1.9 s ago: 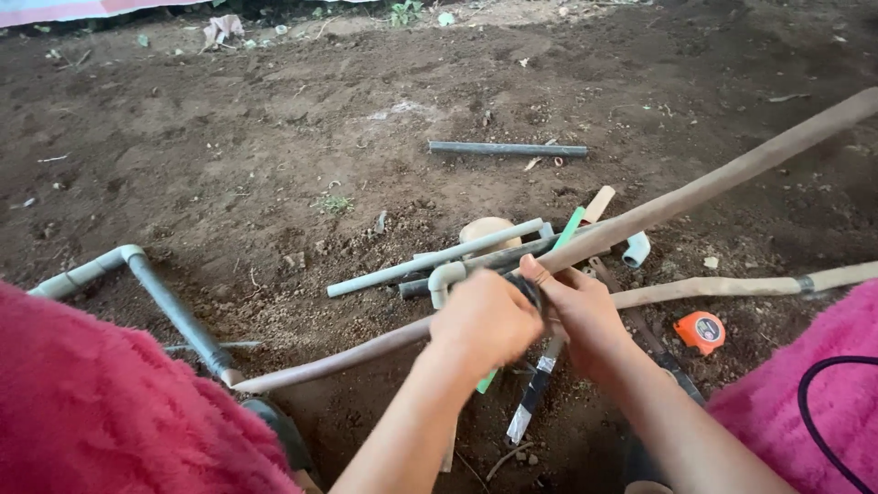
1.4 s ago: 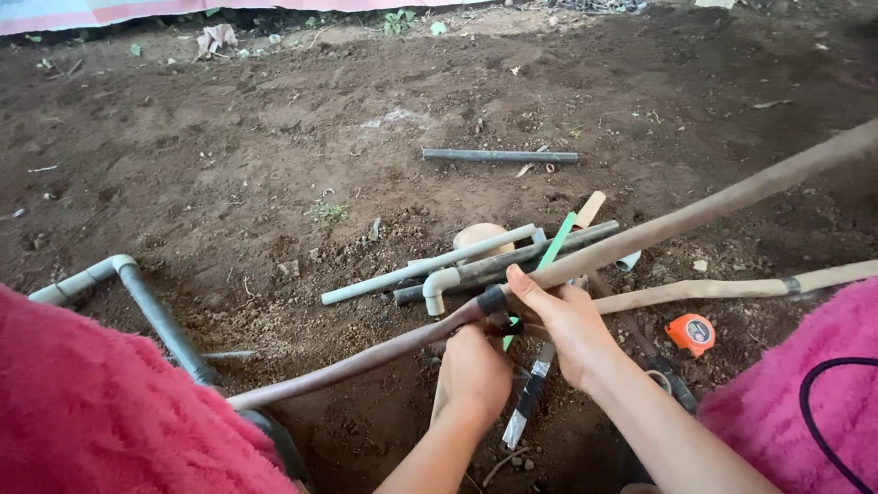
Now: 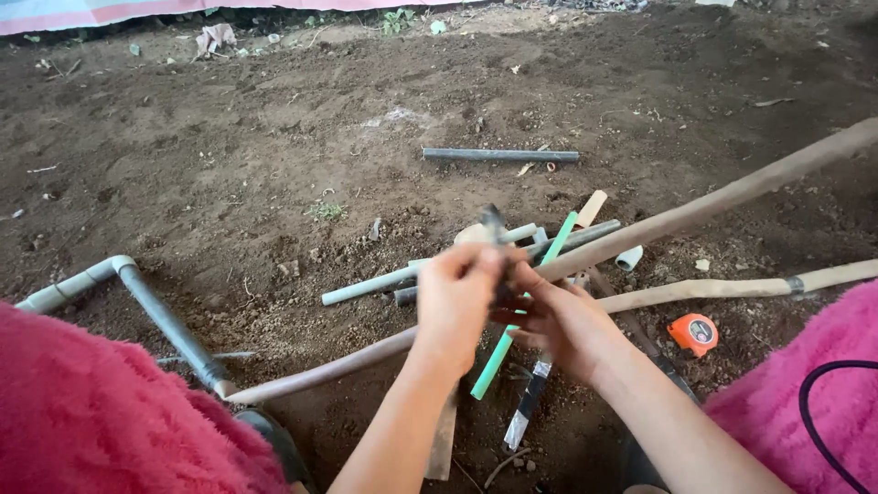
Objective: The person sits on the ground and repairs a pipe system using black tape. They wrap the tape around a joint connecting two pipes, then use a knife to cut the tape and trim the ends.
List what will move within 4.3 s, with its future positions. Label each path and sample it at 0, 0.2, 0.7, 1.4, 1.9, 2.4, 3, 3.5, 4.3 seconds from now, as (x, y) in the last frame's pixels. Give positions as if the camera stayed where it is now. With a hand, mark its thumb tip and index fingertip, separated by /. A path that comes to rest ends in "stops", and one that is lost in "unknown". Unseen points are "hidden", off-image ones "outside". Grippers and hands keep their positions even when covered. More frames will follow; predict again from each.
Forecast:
pinkish-purple hose: (364, 358) (357, 362) (360, 360) (346, 382) (346, 367) (344, 364) (345, 339) (373, 340) (367, 357)
tan hose piece: (707, 207) (694, 205) (690, 220) (684, 203) (694, 230) (694, 225) (627, 166) (697, 224) (700, 197)
black rubber tape strip: (497, 254) (544, 315) (503, 296) (497, 302) (538, 308) (542, 311) (576, 373) (602, 420) (602, 420)
left hand: (494, 256)/(508, 260) (531, 329)/(543, 325) (515, 382)/(482, 397) (498, 286)/(476, 315) (541, 328)/(533, 326) (475, 319)/(463, 311) (461, 282)/(448, 283) (482, 302)/(480, 296) (498, 297)/(506, 308)
right hand: (517, 259)/(517, 275) (523, 277)/(534, 286) (521, 275)/(524, 286) (489, 283)/(521, 288) (528, 278)/(511, 298) (533, 262)/(523, 289) (538, 344)/(550, 342) (555, 251)/(563, 264) (562, 244)/(560, 252)

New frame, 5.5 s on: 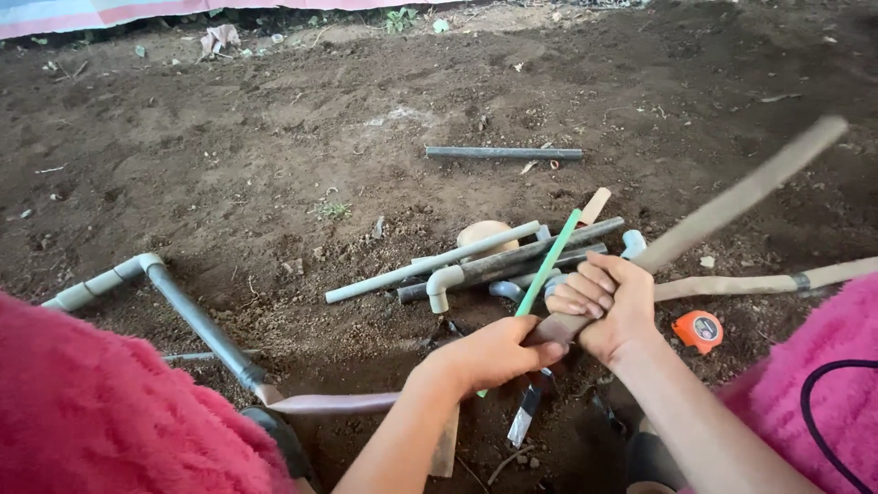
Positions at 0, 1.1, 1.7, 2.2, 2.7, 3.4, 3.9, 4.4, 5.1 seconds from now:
grey PVC pipe assembly with elbows: (185, 307) (185, 307) (185, 307) (185, 307) (185, 307) (292, 258) (388, 254) (409, 262) (382, 328)
pinkish-purple hose: (384, 402) (416, 398) (394, 387) (398, 364) (432, 342) (568, 271) (704, 259) (669, 205) (707, 331)
tan hose piece: (713, 215) (722, 278) (681, 300) (586, 246) (549, 270) stops
black rubber tape strip: (251, 376) (251, 376) (251, 376) (251, 376) (251, 376) (371, 280) (491, 278) (520, 280) (560, 292)
left hand: (553, 353)/(542, 359) (564, 355)/(548, 356) (540, 296)/(524, 320) (522, 294)/(508, 266) (375, 296)/(375, 291) (339, 273)/(356, 282) (453, 271)/(472, 287) (397, 280)/(408, 289) (443, 300)/(434, 321)
right hand: (594, 259)/(620, 285) (621, 287)/(638, 302) (611, 319)/(622, 317) (528, 329)/(519, 321) (535, 250)/(500, 277) (766, 217)/(695, 217) (533, 256)/(524, 270) (588, 220)/(562, 281) (626, 261)/(607, 268)

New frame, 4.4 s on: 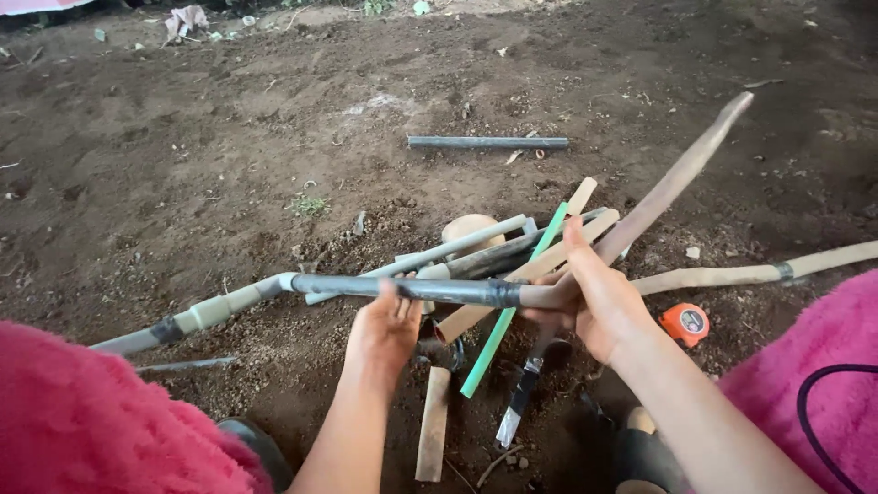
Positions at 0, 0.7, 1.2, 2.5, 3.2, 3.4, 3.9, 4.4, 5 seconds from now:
grey PVC pipe assembly with elbows: (370, 287) (355, 340) (350, 352) (316, 342) (309, 340) (319, 331) (329, 331) (328, 326) (327, 348)
pinkish-purple hose: (658, 199) (695, 325) (736, 252) (635, 342) (630, 364) (639, 373) (662, 380) hidden hidden
black rubber tape strip: (503, 294) (547, 295) (545, 308) (490, 330) (477, 333) (477, 329) (492, 329) (510, 313) (478, 374)
left hand: (379, 280)/(391, 288) (428, 297)/(420, 318) (417, 302)/(408, 326) (486, 343)/(481, 312) (465, 343)/(480, 343) (459, 343)/(480, 341) (504, 345)/(506, 329) (494, 322)/(505, 322) (397, 286)/(417, 292)
right hand: (575, 215)/(549, 278) (614, 255)/(594, 262) (582, 270)/(592, 276) (506, 348)/(510, 348) (499, 350)/(492, 361) (502, 333)/(501, 339) (510, 321)/(512, 334) (524, 324)/(522, 310) (488, 362)/(503, 380)

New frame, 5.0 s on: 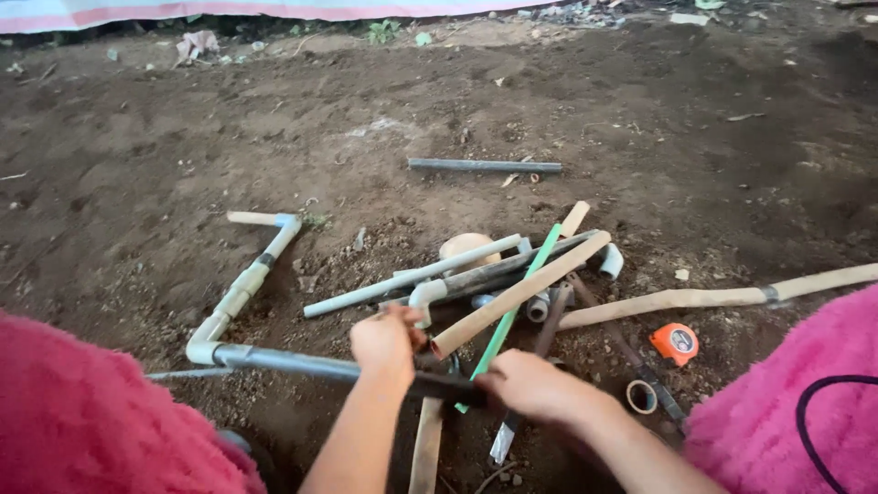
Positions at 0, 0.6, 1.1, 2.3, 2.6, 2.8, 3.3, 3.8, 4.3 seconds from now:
grey PVC pipe assembly with elbows: (322, 368) (313, 358) (318, 357) (314, 359) (311, 356) (308, 358) (305, 355) (270, 387) (289, 410)
pinkish-purple hose: hidden hidden hidden hidden hidden hidden hidden (605, 316) (579, 303)
black rubber tape strip: (469, 392) (472, 362) (465, 361) (460, 372) (454, 367) (457, 365) (454, 360) (463, 349) (462, 358)
left hand: (390, 306)/(410, 312) (476, 365)/(450, 377) (458, 410)/(458, 401) (378, 332)/(391, 342) (373, 335)/(386, 344) (372, 337)/(381, 344) (372, 335)/(377, 340) (358, 337)/(365, 354) (367, 355)/(372, 370)
right hand: (480, 382)/(495, 400) (479, 364)/(476, 358) (481, 352)/(481, 353) (475, 360)/(464, 365) (465, 378)/(453, 360) (464, 368)/(455, 357) (470, 365)/(461, 348) (465, 354)/(450, 337) (462, 369)/(463, 346)

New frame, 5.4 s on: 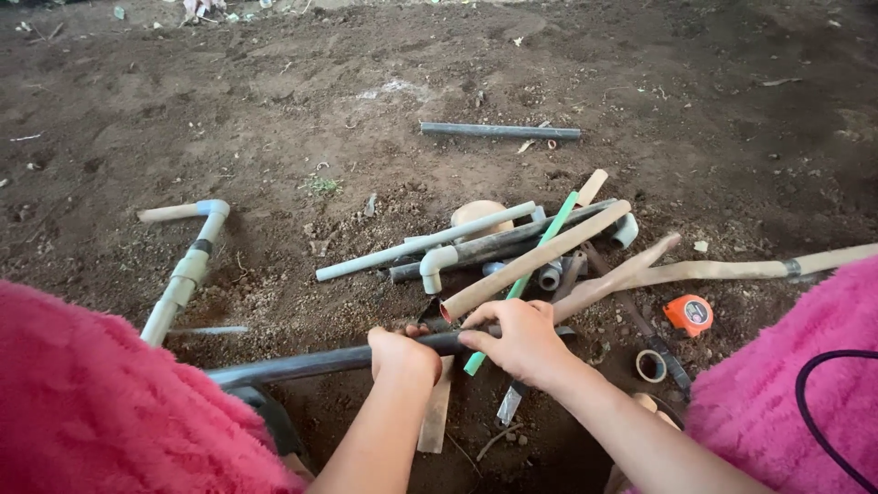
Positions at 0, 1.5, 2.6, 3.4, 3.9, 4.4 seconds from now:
pinkish-purple hose: (610, 280) (681, 257) (680, 289) (664, 252) (681, 249) (700, 217)
black rubber tape strip: (469, 339) (459, 335) (465, 334) (477, 307) (496, 302) (503, 279)
left hand: (375, 336)/(382, 352) (369, 331)/(373, 345) (379, 334)/(380, 348) (382, 310)/(388, 317) (472, 327)/(451, 323) (471, 289)/(493, 277)
right hand: (461, 340)/(464, 331) (465, 338)/(454, 327) (455, 343)/(466, 331) (498, 297)/(507, 317) (526, 270)/(520, 281) (518, 254)/(527, 272)

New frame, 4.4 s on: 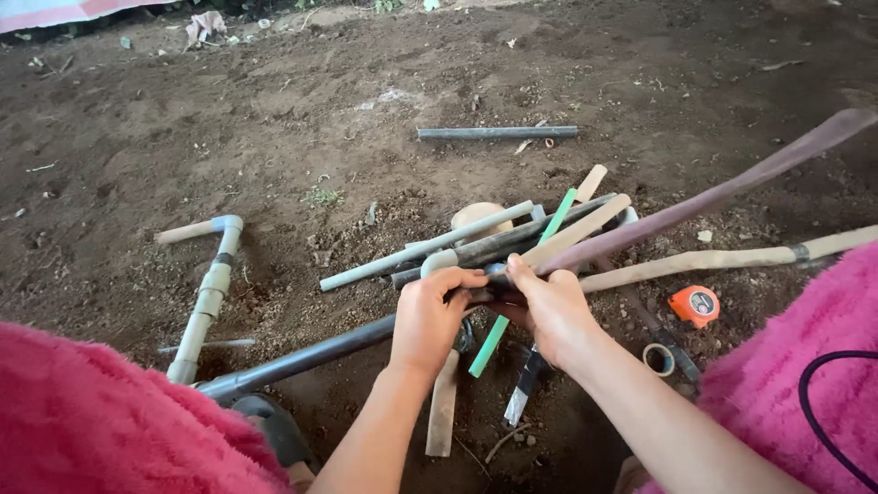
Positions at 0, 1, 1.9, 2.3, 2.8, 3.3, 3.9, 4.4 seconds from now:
pinkish-purple hose: (693, 206) (693, 213) (688, 205) (694, 208) (696, 204) (702, 199) (714, 201) (715, 176)
black rubber tape strip: (497, 279) (497, 295) (494, 289) (498, 286) (502, 284) (504, 281) (492, 292) (468, 293)
left hand: (465, 290)/(486, 277) (466, 273)/(490, 267) (480, 309)/(462, 290) (489, 304)/(472, 287) (487, 299)/(471, 291) (485, 293)/(470, 287) (469, 254)/(456, 259) (455, 280)/(441, 284)
right hand: (510, 253)/(523, 270) (507, 253)/(530, 280) (528, 262)/(516, 249) (528, 265)/(516, 251) (526, 263)/(515, 252) (526, 261)/(515, 255) (509, 268)/(500, 259) (481, 306)/(481, 263)

